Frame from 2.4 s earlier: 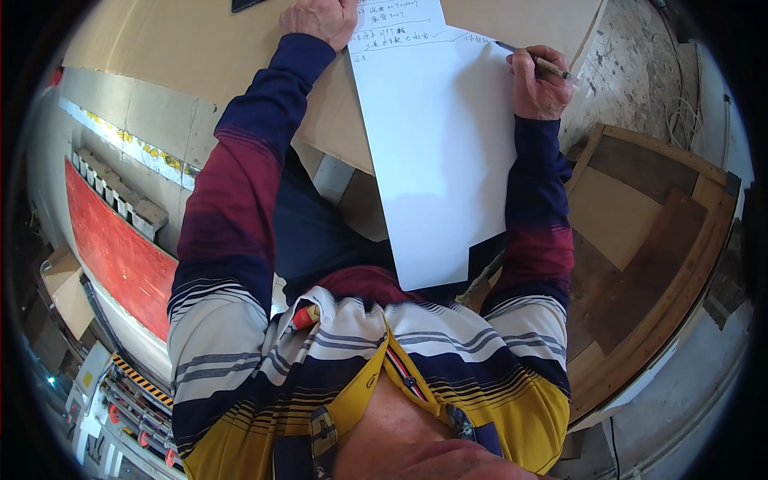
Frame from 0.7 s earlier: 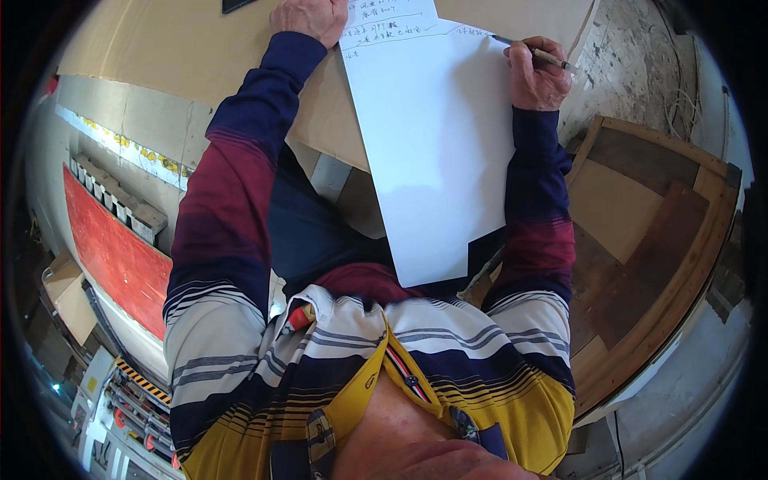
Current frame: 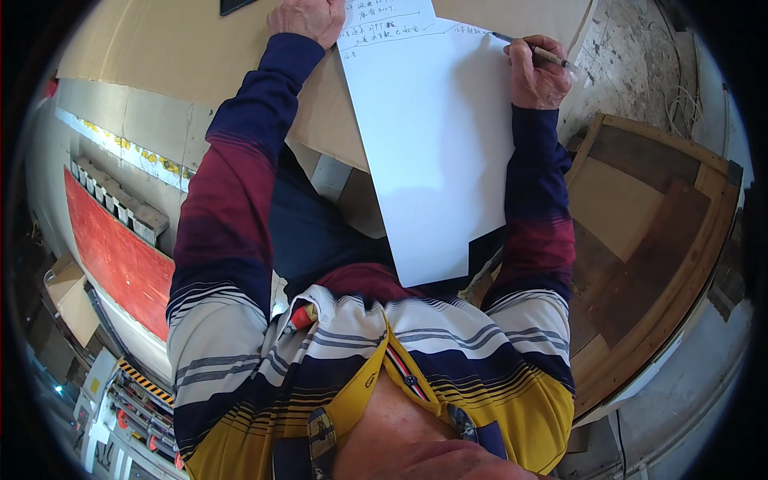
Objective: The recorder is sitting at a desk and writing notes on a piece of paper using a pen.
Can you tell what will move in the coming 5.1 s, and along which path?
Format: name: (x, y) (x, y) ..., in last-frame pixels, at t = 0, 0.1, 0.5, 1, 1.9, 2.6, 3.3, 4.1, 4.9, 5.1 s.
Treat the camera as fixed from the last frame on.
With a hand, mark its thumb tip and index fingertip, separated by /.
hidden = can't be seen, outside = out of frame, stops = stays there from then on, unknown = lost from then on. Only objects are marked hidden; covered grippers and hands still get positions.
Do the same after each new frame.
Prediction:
pen: (535, 50) (534, 50) (538, 52) (538, 53) (537, 54) (553, 57) (485, 55) (513, 58) (576, 82) (580, 84)

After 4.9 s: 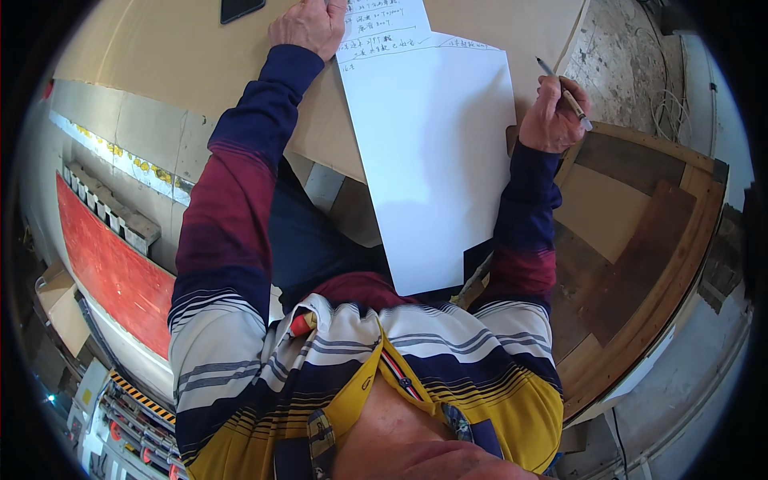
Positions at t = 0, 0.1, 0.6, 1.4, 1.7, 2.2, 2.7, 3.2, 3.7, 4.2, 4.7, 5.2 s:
pen: (564, 94) (568, 95) (542, 96) (451, 96) (427, 116) (560, 207) (551, 219) (580, 176) (575, 67) (544, 82) (537, 86) (536, 89)
white paper sheet with handwritten notes: (428, 139) (428, 139) (428, 139) (428, 139) (428, 139) (428, 139) (428, 139) (442, 113) (440, 112) (444, 109) (448, 117) (449, 117)
left hand: outside/(327, 1) outside/(324, 1) outside outside outside/(329, 0) outside/(328, 1) outside outside outside outside outside outside
right hand: (550, 78)/(556, 77) (555, 79)/(559, 76) (522, 81)/(527, 65) (433, 83)/(434, 76) (412, 112)/(412, 101) (547, 188)/(557, 181) (533, 195)/(545, 188) (559, 151)/(571, 146) (566, 43)/(561, 27) (518, 72)/(532, 62) (508, 84)/(523, 69) (506, 88)/(522, 70)

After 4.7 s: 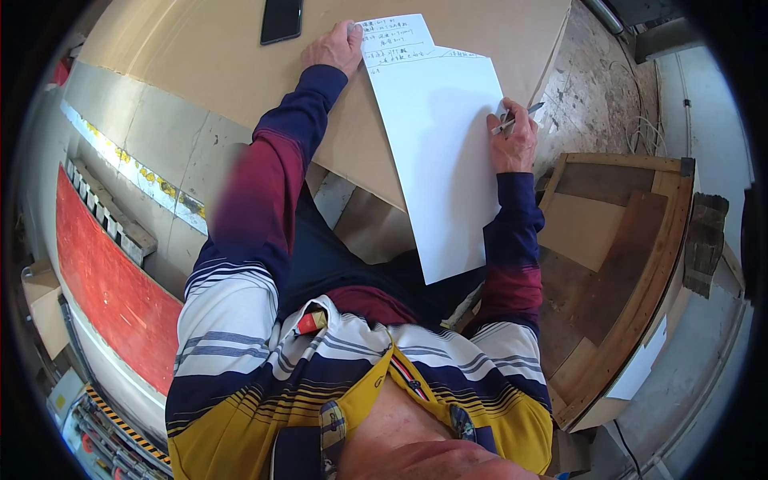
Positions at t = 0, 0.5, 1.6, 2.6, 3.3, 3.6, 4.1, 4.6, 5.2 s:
left hand: (360, 27)/(350, 24) (360, 28)/(350, 29) (369, 31)/(357, 26) (370, 36)/(356, 26) (371, 42)/(357, 24) (371, 43)/(357, 24) (369, 40)/(356, 20) (369, 42)/(359, 23) (372, 35)/(363, 26)

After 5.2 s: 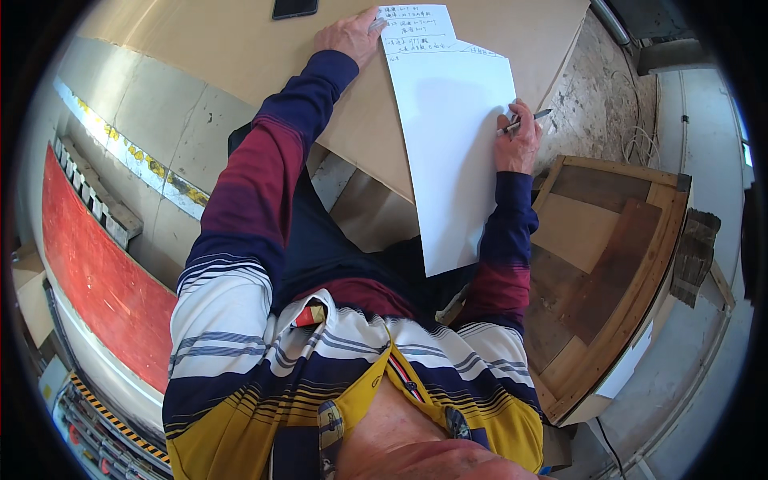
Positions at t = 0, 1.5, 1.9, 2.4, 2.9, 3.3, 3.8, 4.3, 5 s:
pen: (524, 121) (467, 109) (404, 112) (461, 98) (467, 95) (495, 104) (520, 114) (515, 117) (497, 129)
white paper sheet with handwritten notes: (454, 133) (455, 141) (455, 141) (455, 141) (455, 141) (453, 136) (453, 134) (448, 143) (421, 157)
left hand: (390, 21)/(381, 11) (395, 110)/(392, 112) (396, 122)/(395, 115) (388, 116)/(385, 106) (387, 112)/(385, 105) (383, 110)/(379, 102) (387, 111)/(379, 108) (379, 99)/(372, 97) (323, 33)/(305, 38)
right hand: (502, 119)/(512, 106) (439, 110)/(438, 95) (388, 114)/(392, 98) (428, 90)/(437, 77) (464, 97)/(462, 84) (501, 101)/(522, 93) (481, 110)/(517, 96) (474, 117)/(511, 102) (453, 130)/(491, 111)

